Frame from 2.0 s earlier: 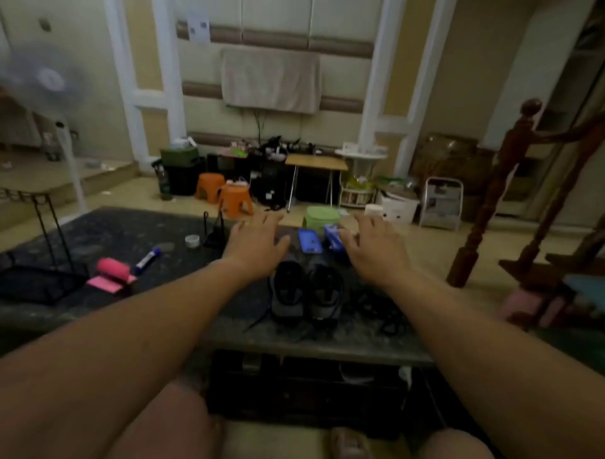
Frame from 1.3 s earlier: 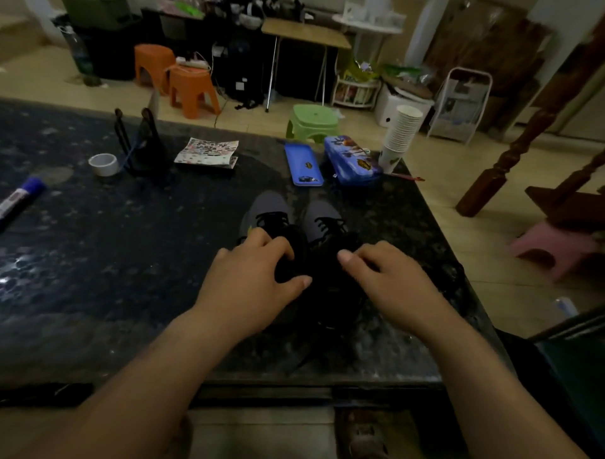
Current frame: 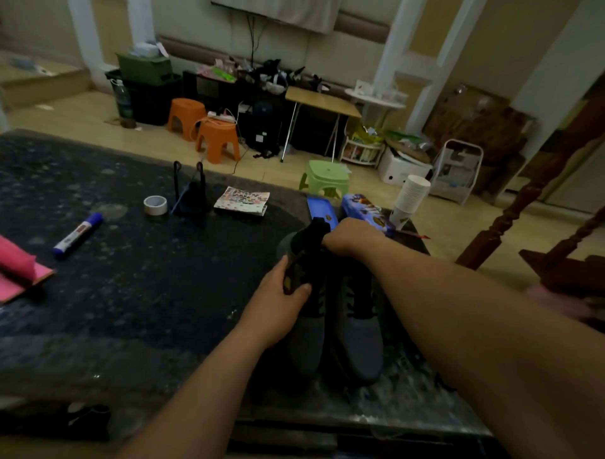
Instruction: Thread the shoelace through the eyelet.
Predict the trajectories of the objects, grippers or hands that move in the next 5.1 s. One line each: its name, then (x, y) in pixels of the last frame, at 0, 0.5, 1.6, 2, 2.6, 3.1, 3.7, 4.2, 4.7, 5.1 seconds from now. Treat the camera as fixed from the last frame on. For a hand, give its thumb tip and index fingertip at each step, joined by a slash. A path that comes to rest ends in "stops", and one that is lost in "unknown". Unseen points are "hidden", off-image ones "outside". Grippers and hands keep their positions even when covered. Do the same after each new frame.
gray sneaker with yellow logo: (356, 312) (354, 315) (348, 335) (352, 340) (353, 340) (349, 342) (348, 343) (348, 341) (349, 343) (343, 339)
gray sneaker with yellow logo: (306, 308) (307, 275) (302, 257) stops
black shoelace: (359, 293) (353, 297) (354, 314) (356, 318) (381, 300) (356, 315) (307, 286) (257, 290) (249, 304) (256, 304)
left hand: (308, 284)/(287, 251) (329, 318)/(324, 275) (351, 292)/(339, 269) (351, 299)/(353, 287) (352, 313)/(342, 310) (348, 287)/(338, 303) (280, 245)/(279, 264) (233, 273)/(235, 293) (351, 312)/(324, 309) (341, 307)/(322, 304)
right hand: (327, 239)/(340, 244) (363, 312)/(382, 289) (352, 374)/(363, 349) (375, 292)/(377, 276) (389, 306)/(401, 306) (355, 319)/(372, 323) (356, 317)/(372, 325) (363, 305)/(369, 309) (355, 307)/(360, 305) (371, 281)/(368, 287)

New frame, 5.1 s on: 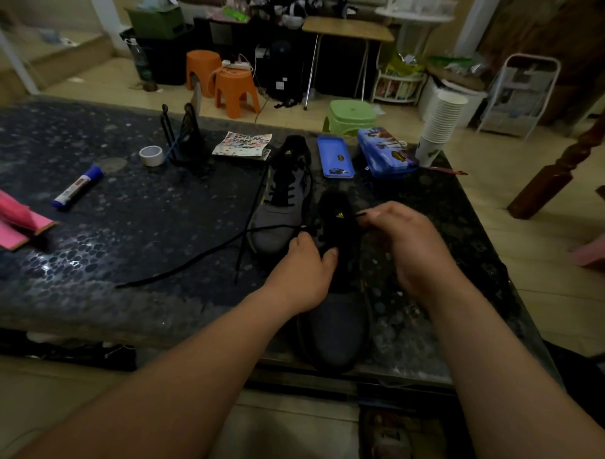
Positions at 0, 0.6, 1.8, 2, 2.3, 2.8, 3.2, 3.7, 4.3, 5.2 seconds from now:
black shoelace: (225, 244) (226, 248) (338, 263) (337, 261) (338, 265) (326, 243) (334, 257) (332, 259) (301, 247) (342, 257)
left hand: (333, 249)/(315, 247) (339, 251)/(320, 239) (347, 240)/(343, 243) (336, 231)/(332, 238) (344, 249)/(321, 255) (322, 227)/(324, 245) (336, 281)/(335, 287) (323, 252)/(321, 262) (275, 248)/(251, 255) (338, 268)/(313, 263)
right hand: (363, 215)/(358, 222) (385, 219)/(386, 236) (347, 260)/(368, 272) (347, 260)/(368, 273) (346, 260)/(367, 274) (345, 258)/(365, 273) (339, 236)/(346, 262) (346, 246)/(336, 264) (347, 248)/(361, 247) (364, 250)/(364, 252)

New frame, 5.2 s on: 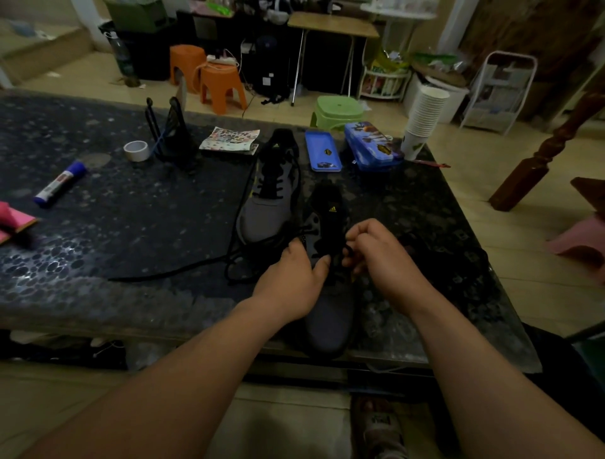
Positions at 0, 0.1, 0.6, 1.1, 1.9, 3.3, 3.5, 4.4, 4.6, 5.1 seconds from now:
black shoelace: (331, 246) (334, 243) (335, 245) (340, 244) (343, 249) (342, 252) (335, 249) (352, 246) (346, 248) (343, 247)
left hand: (327, 257)/(303, 254) (328, 257)/(305, 254) (326, 258)/(305, 254) (327, 259)/(305, 251) (327, 259)/(303, 254) (321, 238)/(322, 228) (333, 234)/(335, 221) (362, 246)/(349, 243) (352, 244)/(343, 249) (336, 241)/(341, 250)
right hand: (352, 239)/(352, 240) (350, 231)/(350, 238) (343, 242)/(349, 246) (363, 253)/(361, 255) (351, 275)/(352, 295) (359, 247)/(364, 252) (340, 237)/(358, 243) (351, 245)/(355, 246) (349, 249)/(357, 249) (343, 233)/(343, 258)

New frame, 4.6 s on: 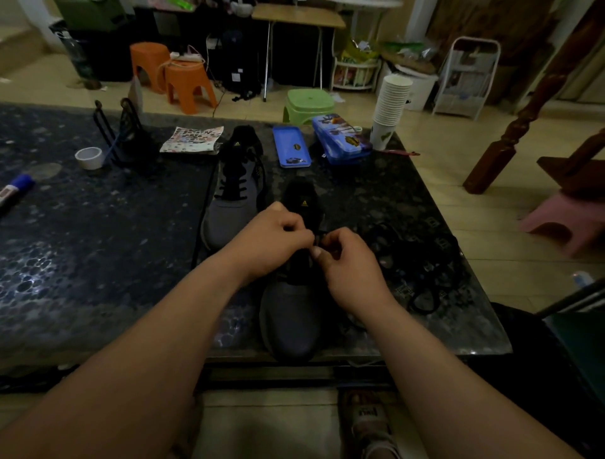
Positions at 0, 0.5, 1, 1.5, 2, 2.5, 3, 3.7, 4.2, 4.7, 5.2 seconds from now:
gray sneaker with yellow logo: (296, 276) (298, 276) (291, 275) (294, 262) (282, 289) (279, 288) (279, 290) (287, 291) (290, 278) stops
black shoelace: (312, 246) (308, 245) (299, 248) (279, 270) (268, 276) (259, 292) (284, 263) (289, 253) (289, 251) (292, 260) (293, 277)
left hand: (316, 242)/(307, 248) (300, 240)/(306, 249) (294, 240)/(288, 253) (296, 242)/(295, 261) (283, 251)/(275, 278) (257, 248)/(263, 271) (287, 255)/(259, 258) (284, 254)/(262, 257) (284, 249)/(263, 253) (284, 248)/(262, 256) (288, 239)/(290, 271)
right hand: (315, 246)/(325, 245) (308, 231)/(310, 257) (317, 244)/(301, 256) (265, 290)/(261, 304) (272, 270)/(279, 282) (296, 269)/(287, 280) (291, 241)/(283, 232) (290, 242)/(287, 247) (289, 230)/(299, 243) (298, 246)/(291, 261) (298, 286)/(292, 296)

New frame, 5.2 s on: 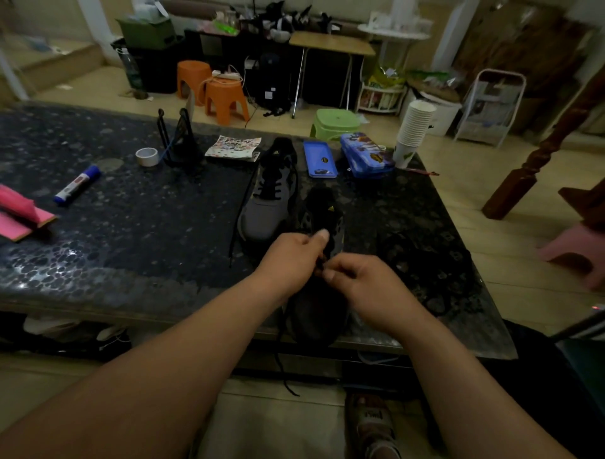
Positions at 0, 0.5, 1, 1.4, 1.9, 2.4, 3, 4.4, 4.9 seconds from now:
gray sneaker with yellow logo: (320, 267) (315, 250) (322, 268) (318, 268) (315, 284) (315, 250) (314, 289) (321, 268) (318, 277)
black shoelace: (320, 265) (319, 248) (336, 255) (329, 241) (304, 248) (306, 211) (315, 242) (323, 252) (331, 250)
left hand: (319, 233)/(318, 260) (350, 289)/(344, 294) (318, 238)/(322, 251) (318, 234)/(296, 236) (317, 256)/(327, 234) (344, 290)/(354, 277) (324, 260)/(339, 242) (316, 242)/(322, 235) (337, 234)/(328, 235)
right hand: (325, 272)/(319, 280) (310, 242)/(314, 253) (344, 258)/(343, 272) (341, 216)/(335, 235) (315, 238)/(309, 258) (320, 197)/(297, 197) (326, 193)/(305, 193) (345, 234)/(342, 235) (349, 231)/(337, 237)

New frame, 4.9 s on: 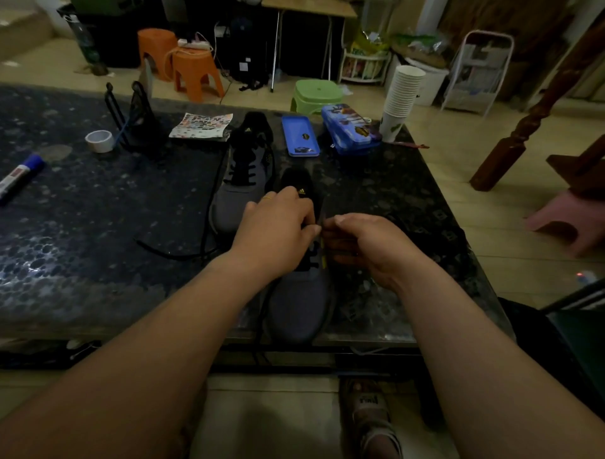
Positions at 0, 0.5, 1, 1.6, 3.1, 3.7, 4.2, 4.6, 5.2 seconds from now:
gray sneaker with yellow logo: (302, 273) (299, 269) (299, 263) (297, 265) (315, 281) (319, 270) (313, 251) (311, 267) (312, 266)
black shoelace: (314, 241) (311, 238) (305, 240) (310, 236) (376, 227) (346, 251) (332, 271) (317, 257) (308, 246)
left hand: (320, 223)/(310, 224) (301, 234)/(310, 226) (290, 222)/(291, 211) (292, 220)/(294, 211) (334, 234)/(337, 222) (335, 278)/(325, 268) (327, 276)/(325, 284) (311, 253)/(301, 226) (303, 237)/(301, 242)
right hand: (334, 219)/(321, 225) (324, 238)/(326, 228) (311, 226)/(316, 228) (321, 225)/(333, 231) (408, 206)/(413, 229) (358, 269)/(361, 281) (316, 240)/(336, 251) (329, 251)/(339, 239) (337, 222)/(342, 235)

